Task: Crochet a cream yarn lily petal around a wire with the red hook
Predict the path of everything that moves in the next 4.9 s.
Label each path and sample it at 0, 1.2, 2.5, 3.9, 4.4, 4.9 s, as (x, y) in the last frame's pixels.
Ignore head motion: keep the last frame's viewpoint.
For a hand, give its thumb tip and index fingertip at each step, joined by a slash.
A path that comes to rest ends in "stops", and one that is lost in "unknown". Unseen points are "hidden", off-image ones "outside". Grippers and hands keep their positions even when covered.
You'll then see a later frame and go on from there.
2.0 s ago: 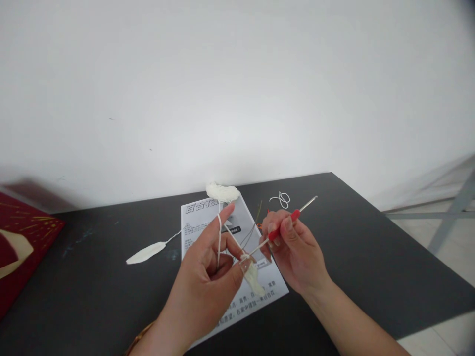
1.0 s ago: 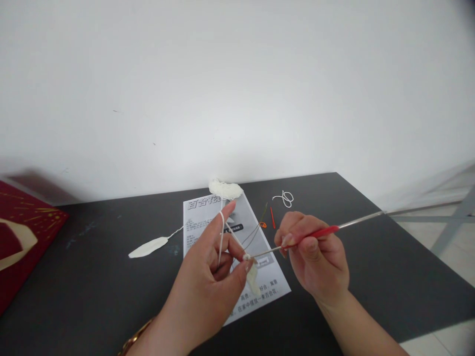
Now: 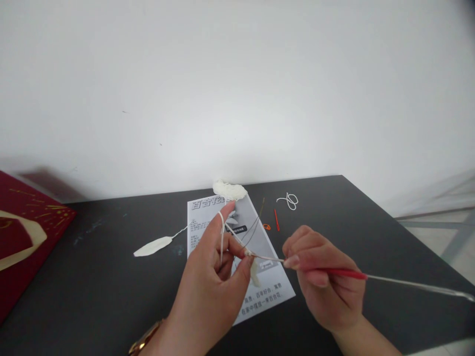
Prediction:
red-handled crochet hook: (330, 271) (310, 320) (304, 318) (293, 253) (299, 255) (289, 252)
cream crochet petal on wire: (255, 271) (242, 246) (238, 243) (249, 255) (250, 249) (243, 258)
left hand: (258, 251)/(232, 205) (248, 245)/(226, 205) (241, 241)/(218, 207) (251, 236)/(227, 205) (249, 236)/(226, 208) (242, 234)/(228, 206)
right hand: (310, 274)/(292, 266) (280, 310)/(267, 286) (275, 294)/(266, 283) (270, 251)/(268, 245) (280, 247)/(267, 239) (272, 252)/(271, 249)

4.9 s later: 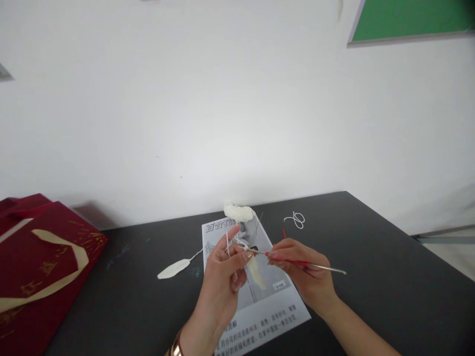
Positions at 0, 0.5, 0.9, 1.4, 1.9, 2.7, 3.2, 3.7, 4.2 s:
red-handled crochet hook: (289, 261) (289, 259) (289, 256) (289, 262) (292, 264) (295, 285) (292, 287) (285, 291) (284, 290)
cream crochet petal on wire: (255, 269) (254, 259) (254, 256) (255, 261) (256, 264) (248, 263) (242, 265) (239, 268) (242, 270)
left hand: (252, 248)/(240, 226) (250, 245)/(232, 224) (247, 245)/(228, 224) (245, 244)/(232, 226) (247, 244)/(238, 226) (240, 245)/(227, 226) (238, 245)/(219, 226) (237, 245)/(224, 226) (242, 245)/(234, 224)
right hand: (277, 262)/(275, 259) (276, 261)/(274, 254) (278, 257)/(275, 249) (276, 262)/(274, 255) (279, 264)/(277, 259) (279, 277)/(271, 268) (281, 282)/(270, 274) (283, 298)/(270, 283) (280, 300)/(267, 292)

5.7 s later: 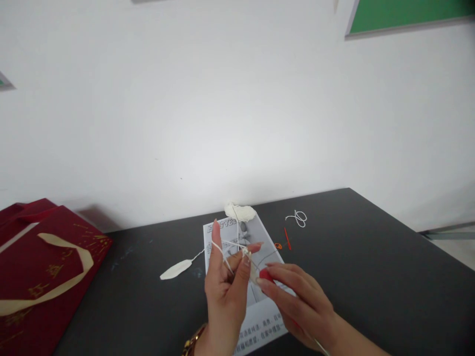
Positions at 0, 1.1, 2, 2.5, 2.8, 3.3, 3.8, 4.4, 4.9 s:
red-handled crochet hook: (281, 293) (312, 269) (319, 275) (316, 270) (316, 270) (296, 247) (294, 244) (294, 248) (289, 248)
cream crochet petal on wire: (252, 270) (249, 293) (243, 308) (239, 319) (238, 323) (253, 294) (254, 279) (246, 283) (255, 281)
left hand: (249, 253)/(213, 229) (252, 264)/(228, 222) (258, 279)/(249, 230) (260, 291)/(257, 236) (262, 295)/(261, 241) (257, 270)/(247, 227) (260, 258)/(249, 227) (255, 255)/(239, 224) (258, 256)/(240, 228)
right hand: (280, 296)/(263, 283) (302, 273)/(296, 266) (305, 283)/(298, 277) (307, 281)/(300, 275) (307, 279)/(301, 276) (290, 242)/(287, 251) (287, 237)/(282, 242) (286, 243)/(283, 248) (283, 243)/(277, 244)

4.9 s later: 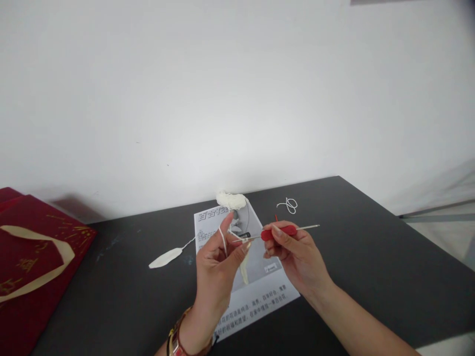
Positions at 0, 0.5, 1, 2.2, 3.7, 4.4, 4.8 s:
red-handled crochet hook: (279, 232) (280, 275) (284, 229) (299, 232) (290, 236) (299, 240) (300, 233)
right hand: (273, 227)/(267, 229) (265, 265)/(256, 255) (276, 225)/(273, 226) (286, 223)/(288, 239) (286, 230)/(285, 236) (292, 232)/(286, 239) (290, 221)/(292, 239)

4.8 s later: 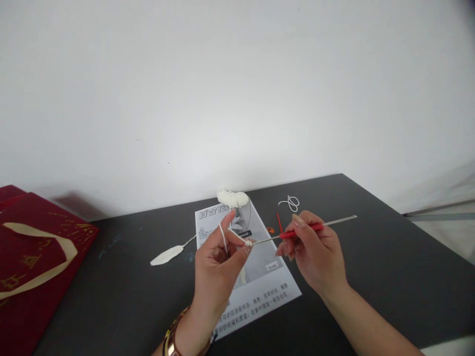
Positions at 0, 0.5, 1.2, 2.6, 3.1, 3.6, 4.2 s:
red-handled crochet hook: (303, 230) (282, 227) (274, 230) (299, 233) (299, 237) (302, 247) (302, 260)
cream crochet petal on wire: (243, 267) (246, 270) (244, 265) (245, 263) (245, 244) (244, 241) (243, 240)
left hand: (250, 242)/(232, 212) (255, 242)/(235, 209) (247, 237)/(218, 205) (249, 241)/(212, 205) (249, 240)/(211, 206) (247, 239)/(210, 207) (245, 239)/(215, 209)
right hand: (292, 218)/(294, 237) (280, 215)/(281, 232) (276, 221)/(270, 225) (298, 228)/(289, 234) (297, 235)/(288, 236) (295, 247)/(285, 242) (288, 261)/(281, 251)

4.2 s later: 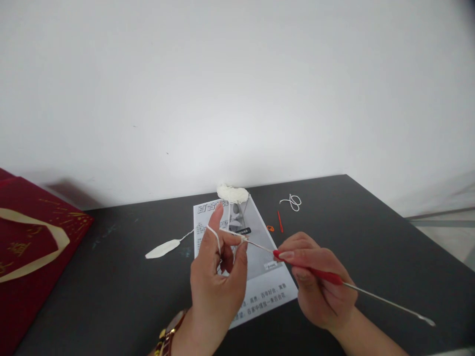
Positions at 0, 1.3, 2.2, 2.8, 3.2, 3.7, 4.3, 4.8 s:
red-handled crochet hook: (310, 270) (292, 269) (294, 267) (317, 255) (319, 252) (322, 255) (322, 253) (317, 255)
cream crochet petal on wire: (243, 241) (241, 243) (244, 244) (240, 274) (236, 282) (233, 287) (234, 285) (238, 282)
left hand: (245, 240)/(214, 206) (245, 243)/(194, 203) (246, 241)/(193, 204) (254, 242)/(214, 199) (254, 253)/(228, 202) (255, 262)/(240, 206) (256, 262)/(240, 205) (257, 256)/(234, 202)
right hand: (292, 268)/(287, 259) (277, 269)/(265, 263) (277, 266)/(269, 254) (305, 255)/(297, 249) (311, 251)/(301, 247) (315, 256)/(304, 252) (317, 254)/(305, 251) (307, 251)/(297, 251)

